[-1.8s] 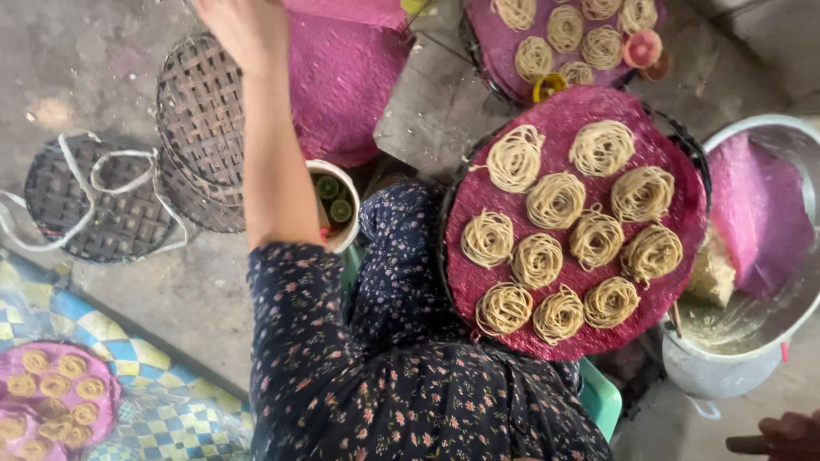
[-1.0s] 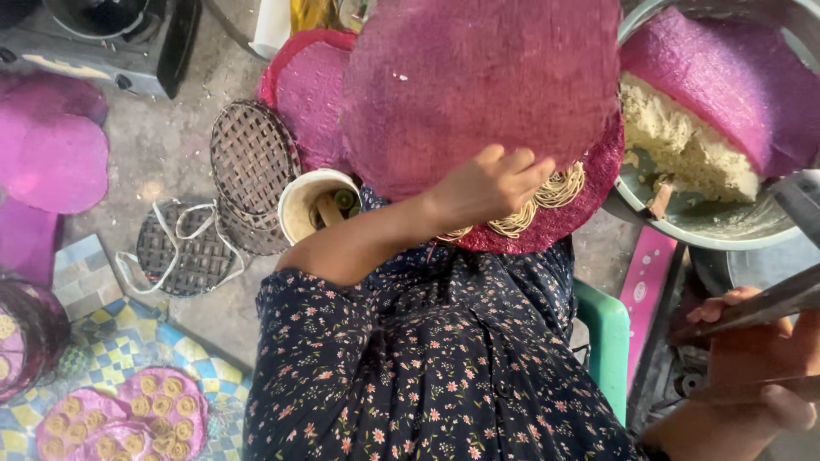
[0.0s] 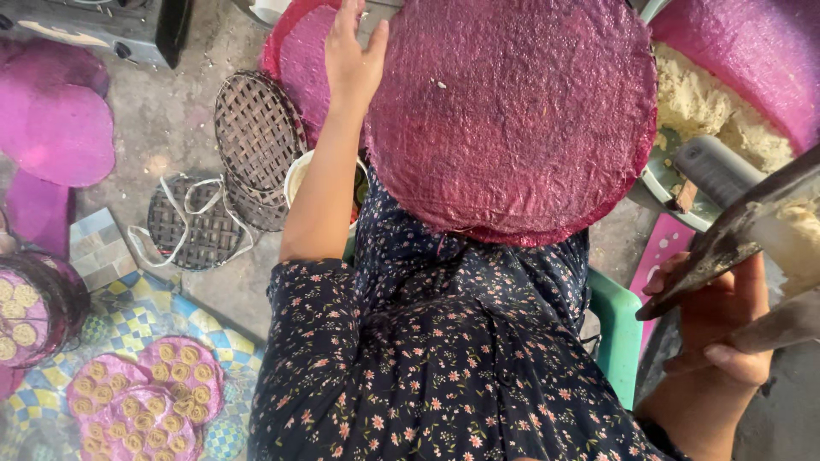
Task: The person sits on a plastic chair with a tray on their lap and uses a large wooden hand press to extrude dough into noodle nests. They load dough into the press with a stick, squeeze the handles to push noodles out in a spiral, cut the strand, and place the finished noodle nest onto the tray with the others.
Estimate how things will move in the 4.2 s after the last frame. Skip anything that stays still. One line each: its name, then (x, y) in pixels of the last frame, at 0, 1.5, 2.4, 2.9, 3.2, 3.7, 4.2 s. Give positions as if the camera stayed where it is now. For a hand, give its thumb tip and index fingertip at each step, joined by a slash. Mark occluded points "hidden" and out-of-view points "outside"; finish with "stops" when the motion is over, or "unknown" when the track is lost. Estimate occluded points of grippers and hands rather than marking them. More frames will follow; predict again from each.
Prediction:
wooden press half with metal cylinder: (762, 215) (720, 213) (584, 194) (591, 207) (577, 187) (592, 213) (578, 200)
wooden press half with plunger: (797, 314) outside (652, 185) (667, 225) (655, 220) (659, 249) (641, 257)
right hand: (706, 348)/(722, 245) (711, 384)/(696, 258) (685, 296)/(630, 269) (705, 354)/(666, 305) (685, 341)/(664, 293) (668, 371)/(653, 323) (644, 360)/(641, 311)

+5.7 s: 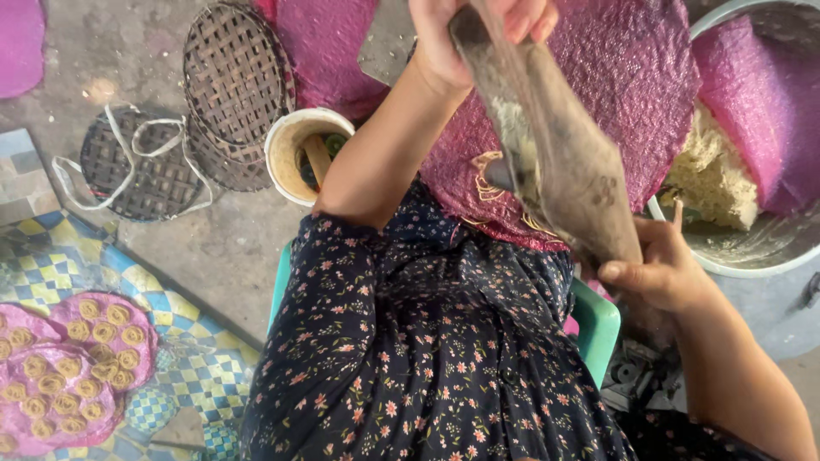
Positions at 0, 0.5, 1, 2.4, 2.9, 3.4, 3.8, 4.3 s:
wooden press half with metal cylinder: (519, 154) (498, 162) (516, 171) (476, 92) (448, 96) (439, 102) (459, 140) (454, 135)
wooden press half with plunger: (579, 173) (563, 190) (579, 213) (515, 85) (499, 102) (480, 106) (504, 138) (494, 141)
left hand: outside/(488, 16) outside/(452, 29) (563, 126)/(583, 124) unknown
right hand: (612, 277)/(596, 242) (592, 283)/(585, 236) (603, 303)/(597, 274) (563, 147)/(545, 158) (556, 173)/(548, 158) (533, 176)/(545, 132) (556, 208)/(561, 172) (543, 209)/(546, 177)

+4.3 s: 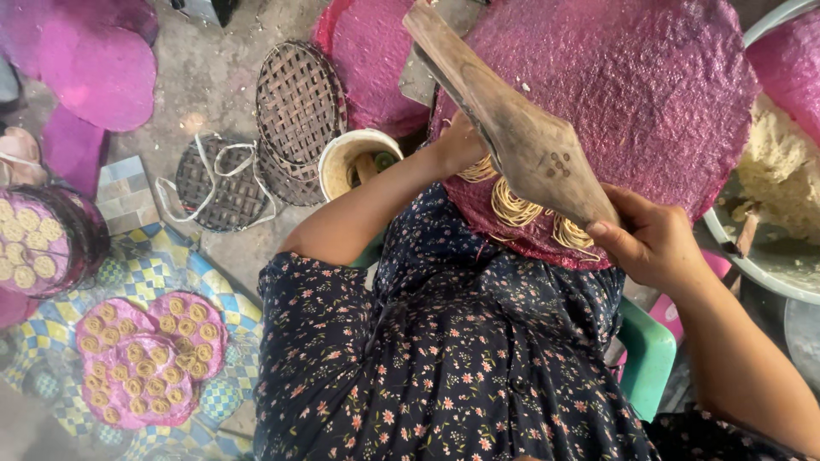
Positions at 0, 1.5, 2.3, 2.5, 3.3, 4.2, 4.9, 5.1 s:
wooden press half with metal cylinder: (497, 151) (715, 246) (496, 78) (438, 68) (445, 70) (660, 114) (635, 136) (654, 141)
wooden press half with plunger: (538, 156) outside (742, 192) (717, 162) (697, 154) (744, 226) (692, 239) (706, 241)
flat wooden dough stick: (747, 230) (747, 230) (747, 230) (747, 230) hidden outside outside outside
lump of pale dough: hidden hidden hidden hidden hidden (808, 229) (785, 213) (733, 235)
left hand: (510, 134)/(519, 114) (678, 230)/(684, 208) (567, 111)/(572, 53) (519, 80)/(513, 31) (518, 78)/(519, 41) (707, 141)/(730, 100) (657, 187)/(695, 140) (681, 195)/(718, 152)
right hand: (592, 225)/(597, 191) (775, 228)/(810, 208) (584, 271)/(607, 245) (559, 277)/(573, 256) (676, 245)/(693, 244) outside (796, 247)/(800, 240) (786, 278)/(782, 277)

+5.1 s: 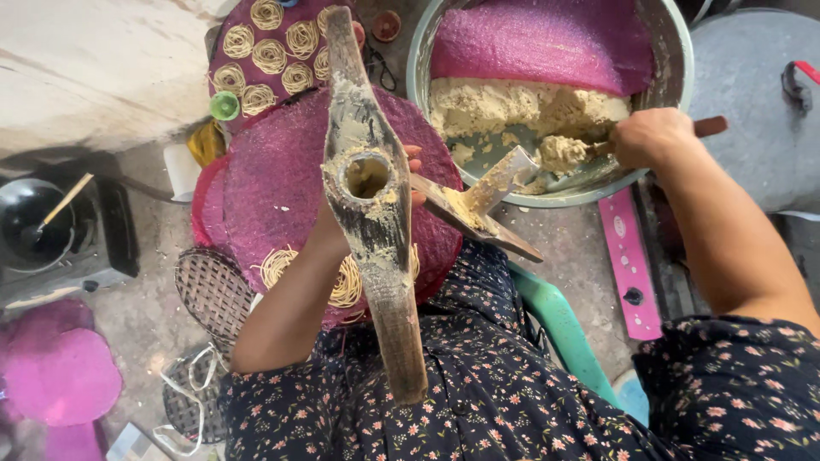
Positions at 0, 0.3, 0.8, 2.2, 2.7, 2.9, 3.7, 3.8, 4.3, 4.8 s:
wooden press half with metal cylinder: (366, 182) (430, 151) (525, 118) (487, 113) (504, 117) (476, 109) (501, 120) (501, 123) (491, 116) (490, 113)
wooden press half with plunger: (464, 211) (487, 210) (511, 182) (511, 182) (502, 191) (507, 182) (520, 186) (519, 186) (518, 182) (510, 183)
flat wooden dough stick: (641, 138) (666, 127) (696, 36) (619, 39) (613, 37) (588, 32) (644, 27) (615, 31) (600, 50) (612, 48)
lump of pale dough: (564, 152) (592, 120) (581, 91) (488, 81) (505, 89) (478, 85) (497, 93) (500, 96) (490, 96) (491, 85)
left hand: (419, 197)/(413, 156) (459, 179)/(451, 137) (504, 126)/(504, 112) (484, 112)/(481, 99) (489, 119)/(487, 109) (470, 110)/(471, 93) (489, 126)/(490, 121) (492, 125)/(492, 116) (489, 122)/(484, 103) (471, 113)/(472, 102)
right hand: (625, 153)/(626, 152) (697, 144)/(707, 126) (725, 47)/(715, 12) (684, 14)/outside (554, 89)/(558, 71) (646, 17)/outside (558, 68)/(589, 58) (534, 86)/(558, 78) (638, 26)/(674, 2) (608, 56)/(635, 29)

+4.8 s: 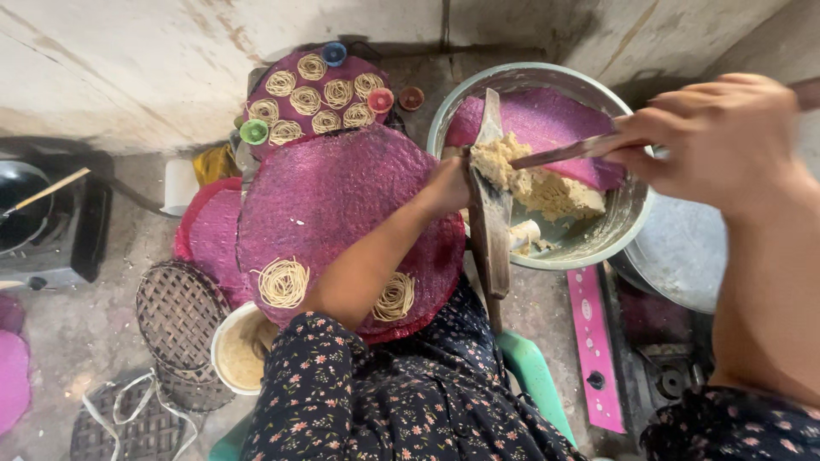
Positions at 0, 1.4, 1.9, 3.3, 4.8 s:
wooden press half with metal cylinder: (489, 186) (508, 177) (493, 176) (396, 232) (474, 239)
wooden press half with plunger: (500, 250) (536, 215) (518, 234) (521, 202) (526, 217)
flat wooden dough stick: (615, 141) (584, 160) (579, 182) hidden hidden
lump of pale dough: (500, 160) (509, 150) (520, 145) (405, 240) hidden
left hand: (473, 183)/(475, 173) (491, 169)/(491, 162) (498, 180)/(487, 153) (420, 252)/(415, 186) (387, 122)/(444, 111)
right hand: (603, 153)/(624, 137) (586, 170)/(607, 166) (581, 194)/(591, 187) (518, 259)/(524, 175) (597, 296)/(532, 259)

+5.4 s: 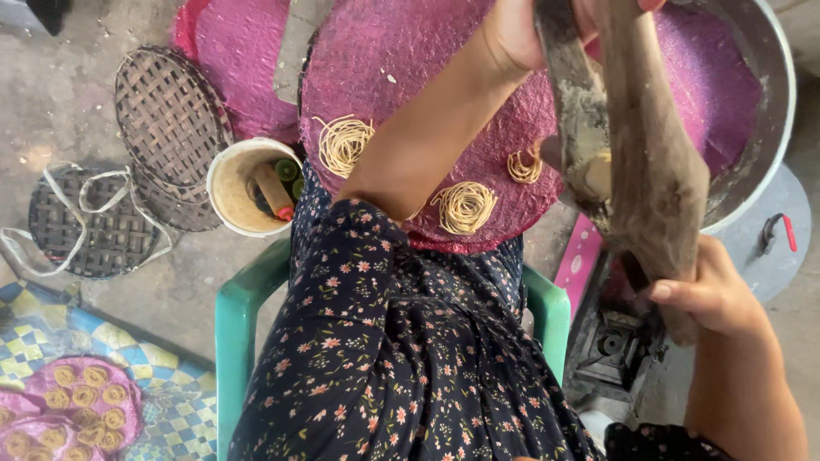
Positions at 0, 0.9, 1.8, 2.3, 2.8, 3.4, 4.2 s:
wooden press half with metal cylinder: (583, 154) (572, 194) (597, 151) (574, 141) (386, 180) (378, 179) hidden
wooden press half with plunger: (656, 179) (642, 234) (649, 212) (626, 199) (346, 176) (329, 180) (401, 184)
left hand: outside/(639, 9) outside/(588, 35) (558, 166)/(527, 180) (512, 178)/(551, 105) (393, 157)/(377, 98) (379, 154)/(355, 94) (414, 202)/(398, 115)
right hand: (662, 292)/(633, 247) (641, 338)/(631, 293) (622, 312)/(626, 265) (594, 298)/(593, 252) (511, 218)/(537, 189) (530, 197)/(538, 195) (545, 211)/(554, 198)

